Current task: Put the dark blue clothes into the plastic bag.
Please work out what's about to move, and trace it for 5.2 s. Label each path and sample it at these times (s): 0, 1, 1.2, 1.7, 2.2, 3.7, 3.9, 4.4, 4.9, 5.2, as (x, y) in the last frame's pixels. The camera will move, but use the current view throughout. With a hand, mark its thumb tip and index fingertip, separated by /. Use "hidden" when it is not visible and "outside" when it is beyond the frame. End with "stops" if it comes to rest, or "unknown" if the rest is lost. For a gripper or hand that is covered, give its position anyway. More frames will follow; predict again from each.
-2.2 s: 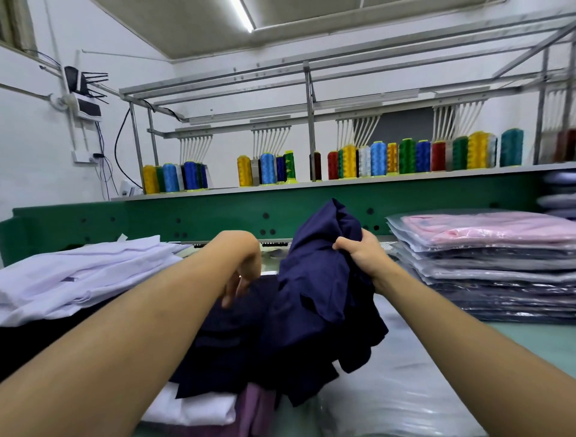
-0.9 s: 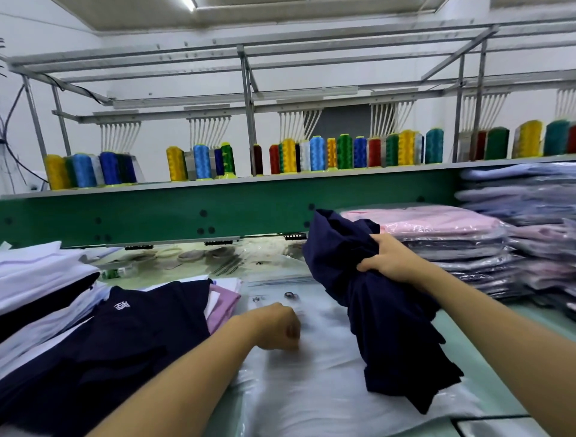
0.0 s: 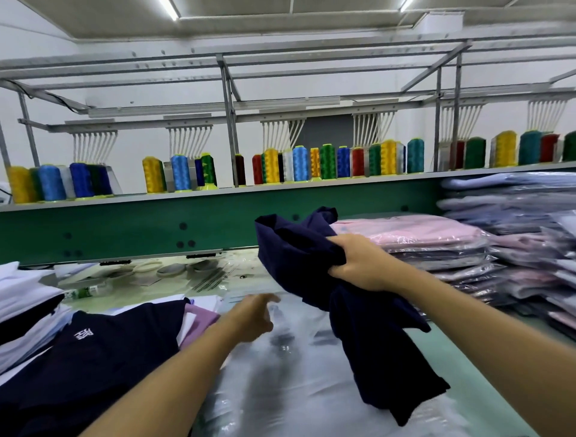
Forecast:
dark blue shirt with round badge: (351, 306) (344, 349) (347, 353) (340, 361) (320, 365) (278, 325) (278, 319) (282, 326) (289, 327) (270, 315)
clear plastic zip bag: (306, 356) (295, 349) (292, 348) (281, 351) (255, 319) (251, 300) (243, 292) (254, 302) (258, 304) (254, 316)
left hand: (265, 321)/(279, 304) (293, 286)/(316, 274) (257, 309)/(266, 291) (263, 309)/(268, 309) (272, 293)/(271, 302) (271, 335)/(275, 310) (249, 352)/(267, 302) (240, 353)/(250, 305) (262, 350)/(274, 310) (303, 351)/(305, 335)
right hand: (334, 270)/(325, 264) (328, 316)/(303, 299) (331, 318)/(314, 298) (326, 328)/(319, 320) (307, 327)/(293, 308) (275, 291)/(278, 295) (272, 287)/(276, 288) (309, 297)/(309, 297) (293, 314)/(299, 313) (298, 309)/(303, 305)

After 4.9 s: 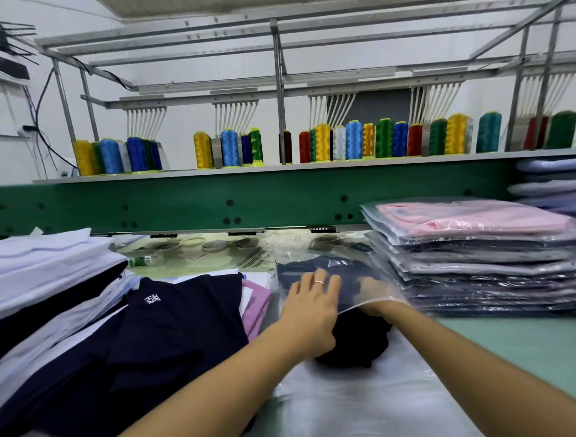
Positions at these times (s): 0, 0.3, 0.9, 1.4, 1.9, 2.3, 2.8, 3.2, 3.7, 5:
dark blue shirt with round badge: (347, 311) (326, 297) (334, 301) (335, 304) (336, 303) (334, 301) (330, 303) (339, 313) (334, 311) (347, 327)
clear plastic zip bag: (337, 284) (329, 293) (334, 287) (333, 290) (334, 290) (332, 292) (331, 298) (337, 297) (336, 311) (347, 327)
left hand: (323, 331)/(335, 291) (368, 337)/(369, 321) (310, 332)/(309, 339) (343, 351)/(334, 323) (322, 331)/(319, 319) (302, 342)/(301, 302) (318, 355)/(317, 338) (318, 336)/(318, 318) (275, 355)/(281, 351) (313, 390)/(304, 373)
right hand: (348, 297)/(354, 297) (354, 293)/(357, 289) (381, 308)/(371, 305) (371, 305)/(357, 295) (376, 313)/(364, 306) (367, 313)/(363, 291) (365, 341)/(360, 308) (376, 336)/(381, 323) (425, 338)/(411, 346) (464, 369)/(447, 366)

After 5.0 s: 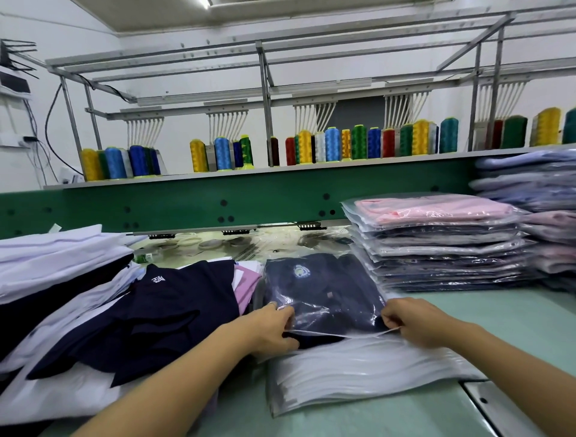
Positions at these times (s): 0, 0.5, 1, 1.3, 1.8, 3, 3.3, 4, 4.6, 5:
dark blue shirt with round badge: (320, 296) (321, 299) (328, 304) (321, 301) (326, 306) (320, 301) (318, 300) (323, 292) (315, 294) (315, 290)
clear plastic zip bag: (320, 296) (321, 299) (328, 305) (321, 301) (326, 306) (320, 304) (318, 302) (323, 292) (315, 294) (315, 290)
left hand: (292, 344)/(285, 332) (268, 348)/(271, 346) (304, 278)/(300, 265) (312, 267)/(309, 252) (308, 270)/(285, 262) (286, 319)/(268, 306) (281, 308)/(283, 301) (283, 299)/(274, 297) (262, 292)/(256, 297) (261, 294)/(262, 286)
right hand: (413, 325)/(400, 323) (403, 339)/(401, 342) (349, 269)/(344, 268) (315, 264)/(314, 252) (320, 267)/(336, 258) (341, 311)/(355, 292) (340, 302)/(341, 285) (300, 308)/(307, 315) (366, 309)/(374, 308) (387, 297)/(395, 301)

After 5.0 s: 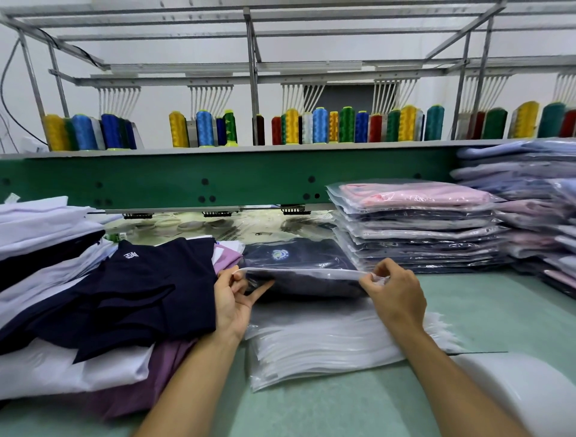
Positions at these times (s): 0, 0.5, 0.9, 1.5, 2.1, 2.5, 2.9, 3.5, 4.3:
dark blue shirt with round badge: (299, 268) (305, 263) (307, 261) (299, 234) (271, 203) (283, 183) (366, 179) (406, 187) (401, 187)
clear plastic zip bag: (299, 268) (305, 263) (306, 261) (298, 234) (270, 201) (280, 183) (363, 179) (404, 187) (399, 187)
left hand: (243, 271)/(244, 262) (243, 267)/(242, 267) (300, 247)/(283, 274) (285, 229)/(272, 210) (247, 182)/(254, 171) (232, 168)/(239, 159) (314, 160)/(317, 151) (353, 174)/(352, 177) (398, 178)/(373, 178)
right hand: (369, 276)/(377, 279) (378, 267)/(389, 273) (358, 271)/(367, 271) (347, 243)/(343, 245) (306, 212)/(300, 240) (333, 174)/(333, 175) (409, 161)/(409, 167) (449, 165)/(442, 164) (425, 181)/(423, 178)

